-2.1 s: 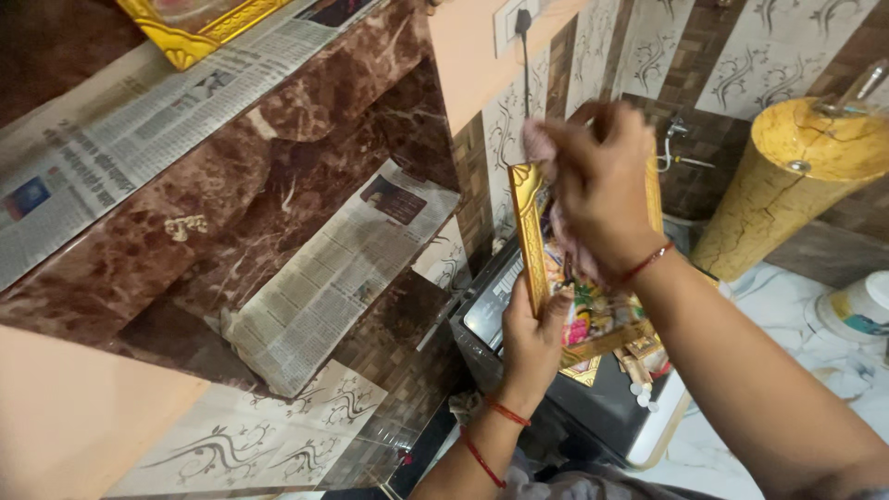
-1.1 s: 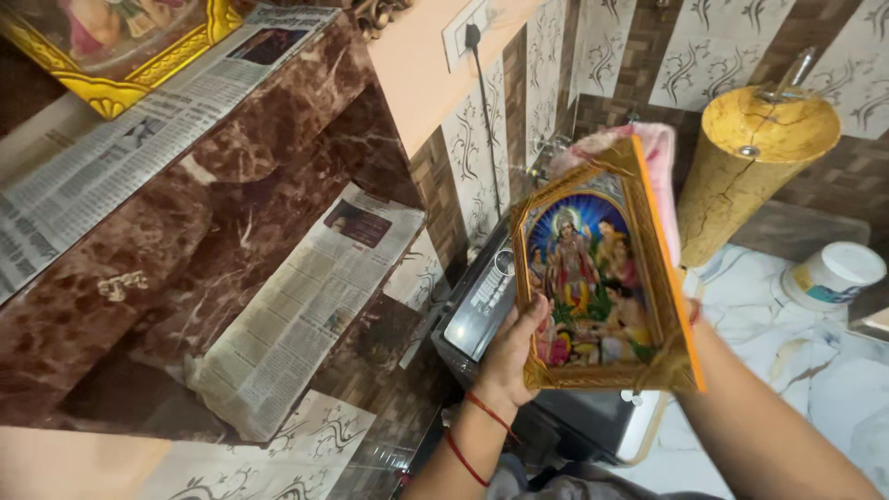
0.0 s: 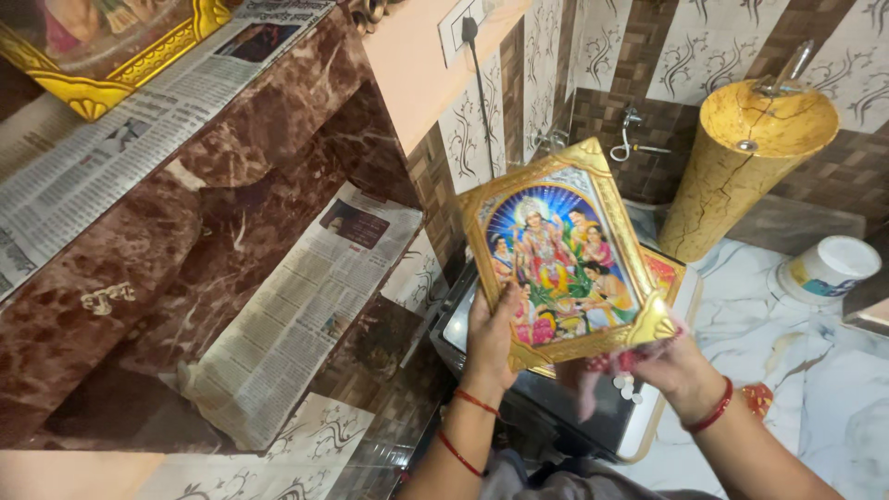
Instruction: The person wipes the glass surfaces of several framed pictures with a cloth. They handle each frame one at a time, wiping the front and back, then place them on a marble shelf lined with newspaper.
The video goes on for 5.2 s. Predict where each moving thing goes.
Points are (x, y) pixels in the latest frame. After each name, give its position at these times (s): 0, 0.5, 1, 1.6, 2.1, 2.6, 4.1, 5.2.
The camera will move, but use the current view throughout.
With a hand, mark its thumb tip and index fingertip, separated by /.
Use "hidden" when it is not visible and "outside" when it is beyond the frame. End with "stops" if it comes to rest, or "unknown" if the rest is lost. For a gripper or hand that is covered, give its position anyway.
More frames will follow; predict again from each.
pink cloth: (611, 368) (647, 242) (561, 276) (553, 290) (541, 277) (582, 314) (570, 311) (473, 271)
gold-framed deity picture with blue halo: (558, 257) (539, 272) (557, 280) (541, 281) (542, 283) (538, 283) (520, 277) (447, 284)
left hand: (511, 283)/(510, 263) (509, 290)/(505, 270) (497, 295)/(518, 285) (489, 295)/(500, 280) (485, 299)/(502, 289) (489, 300)/(507, 289) (474, 294)/(491, 287) (402, 354)/(401, 311)
right hand: (635, 288)/(607, 285) (670, 186)/(635, 189) (538, 362)/(533, 306) (543, 368)/(534, 328) (526, 349)/(514, 306) (597, 263)/(577, 241) (577, 379)/(544, 349) (443, 346)/(416, 320)

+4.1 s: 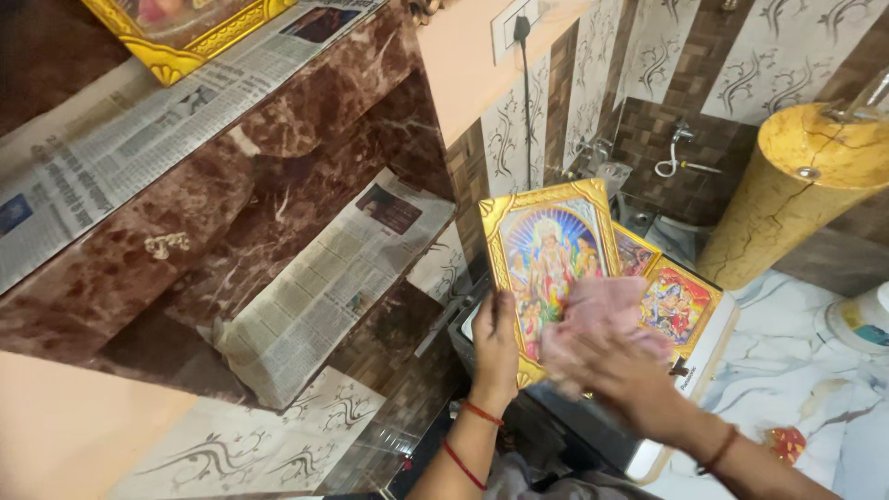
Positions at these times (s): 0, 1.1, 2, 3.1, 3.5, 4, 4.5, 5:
pink cloth: (600, 317) (507, 267) (510, 260) (263, 126) (228, 150) (203, 153) (205, 142) (201, 146)
gold-framed deity picture with blue halo: (553, 278) (481, 276) (253, 224) outside outside outside outside outside
left hand: (505, 289)/(522, 285) (432, 337)/(433, 297) (186, 304)/(223, 293) outside outside outside (89, 158)/outside (86, 160)/outside
right hand: (600, 386)/(570, 351) (468, 336)/(446, 308) (520, 218)/(512, 212) (136, 36)/(150, 57) (103, 74)/(121, 96) (74, 75)/(84, 99) (83, 81)/(91, 104) (72, 78)/(88, 102)

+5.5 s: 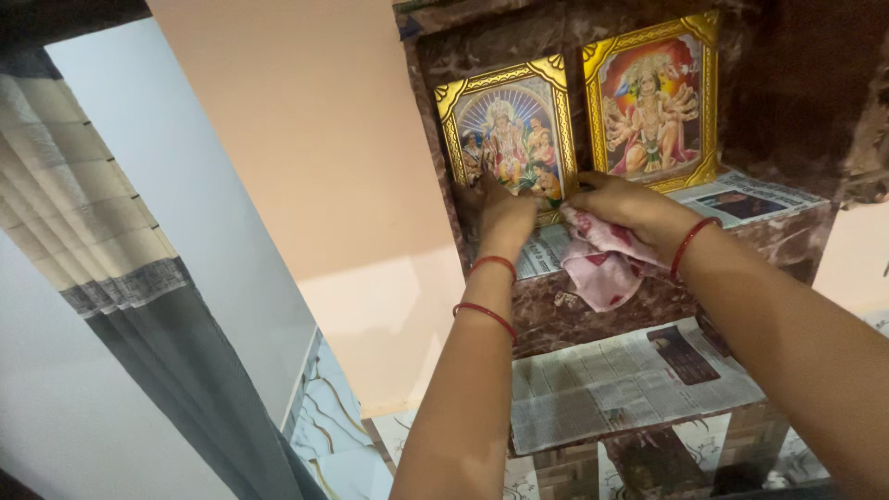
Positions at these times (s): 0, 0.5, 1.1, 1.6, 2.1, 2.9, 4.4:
pink cloth: (606, 261) (604, 259) (812, 259) (787, 238) (789, 245) (779, 245) (776, 246)
gold-framed Hanuman picture with red background: (650, 106) (650, 106) (650, 106) (677, 117) (679, 122) (676, 118) (663, 116)
left hand: (530, 190)/(480, 168) (522, 196)/(467, 178) (598, 201)/(571, 173) (652, 207)/(607, 172) (664, 208)/(604, 184) (673, 204)/(605, 186) (694, 205)/(624, 180)
right hand: (566, 202)/(558, 199) (569, 199)/(562, 192) (717, 175)/(722, 203) (740, 168)/(723, 153) (732, 184)/(720, 165) (722, 179)/(708, 169) (729, 184)/(722, 170)

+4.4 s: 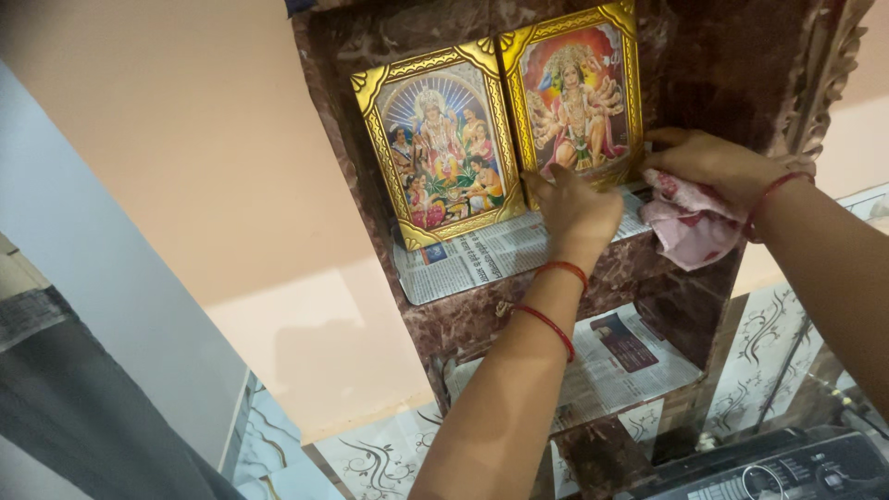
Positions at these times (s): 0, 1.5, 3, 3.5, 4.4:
pink cloth: (689, 222) outside outside outside outside
left hand: (613, 189)/(547, 168) outside outside outside outside
right hand: (643, 166)/(636, 152) outside outside outside outside

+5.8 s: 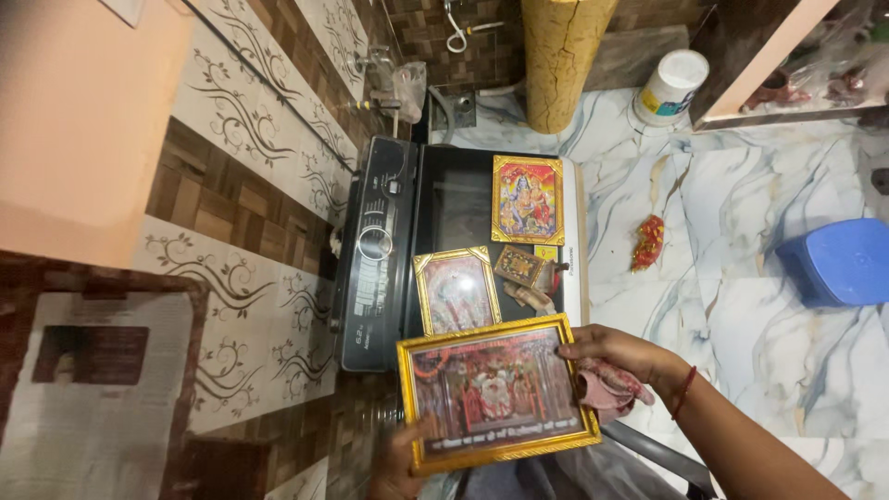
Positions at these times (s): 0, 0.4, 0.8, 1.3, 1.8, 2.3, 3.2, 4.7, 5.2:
pink cloth: (613, 387) (622, 371) (560, 327) (484, 356) (499, 305) (438, 379) (443, 347) (515, 260) (573, 251)
yellow-framed shrine picture with caption: (497, 393) (492, 392) (496, 359) (461, 351) (445, 371) (453, 362) (459, 348) (424, 397) (367, 328)
left hand: (427, 409)/(441, 399) (422, 424)/(443, 400) (458, 397)/(467, 366) (390, 401)/(416, 355) (388, 430)/(404, 384) (398, 411)/(419, 403) (451, 425)/(443, 438) (391, 479)/(383, 447) (334, 420)/(326, 386)
right hand: (565, 349)/(551, 353) (616, 317)/(606, 338) (579, 328)/(578, 294) (500, 386)/(483, 374) (481, 307)/(472, 287) (445, 383)/(440, 371) (398, 345)/(390, 331) (519, 220)/(489, 215) (582, 249)/(576, 227)

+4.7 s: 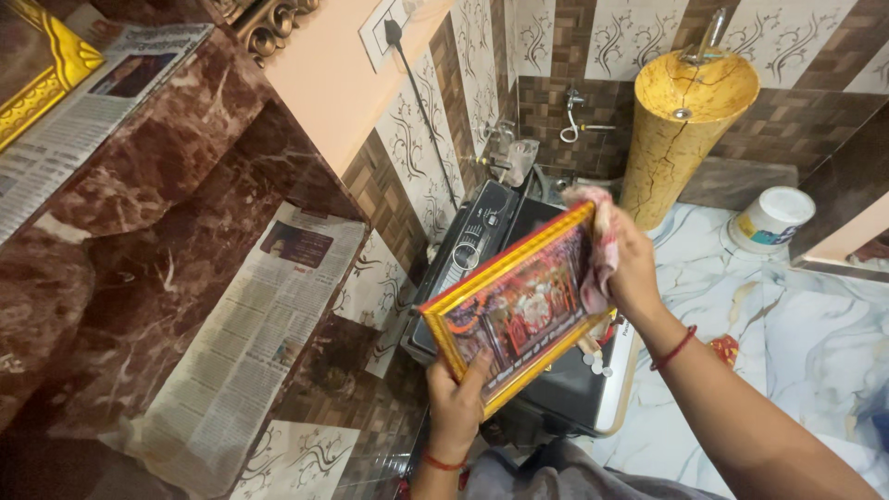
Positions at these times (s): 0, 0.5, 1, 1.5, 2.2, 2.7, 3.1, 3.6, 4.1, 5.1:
pink cloth: (599, 250) (641, 247) (515, 405) (513, 242) (540, 265) (524, 377) (525, 252) (526, 294) (528, 325) (498, 319)
yellow-framed shrine picture with caption: (520, 308) (492, 261) (496, 261) (511, 272) (524, 271) (479, 254) (482, 233) (499, 239) (486, 248) (484, 252)
left hand: (484, 351)/(482, 335) (455, 309)/(452, 293) (457, 305)/(469, 289) (453, 306)/(471, 283) (446, 311)/(479, 294) (410, 312)/(431, 289) (448, 306)/(459, 319) (457, 314)/(466, 303) (446, 314)/(458, 304) (436, 289)/(446, 272)
right hand: (610, 222)/(589, 218) (648, 244)/(647, 234) (540, 401)/(532, 380) (489, 275)/(489, 231) (564, 281)/(541, 263) (543, 367)/(516, 358) (537, 297)/(518, 261) (557, 303)/(530, 298) (524, 360)/(498, 354) (522, 365)/(502, 329)

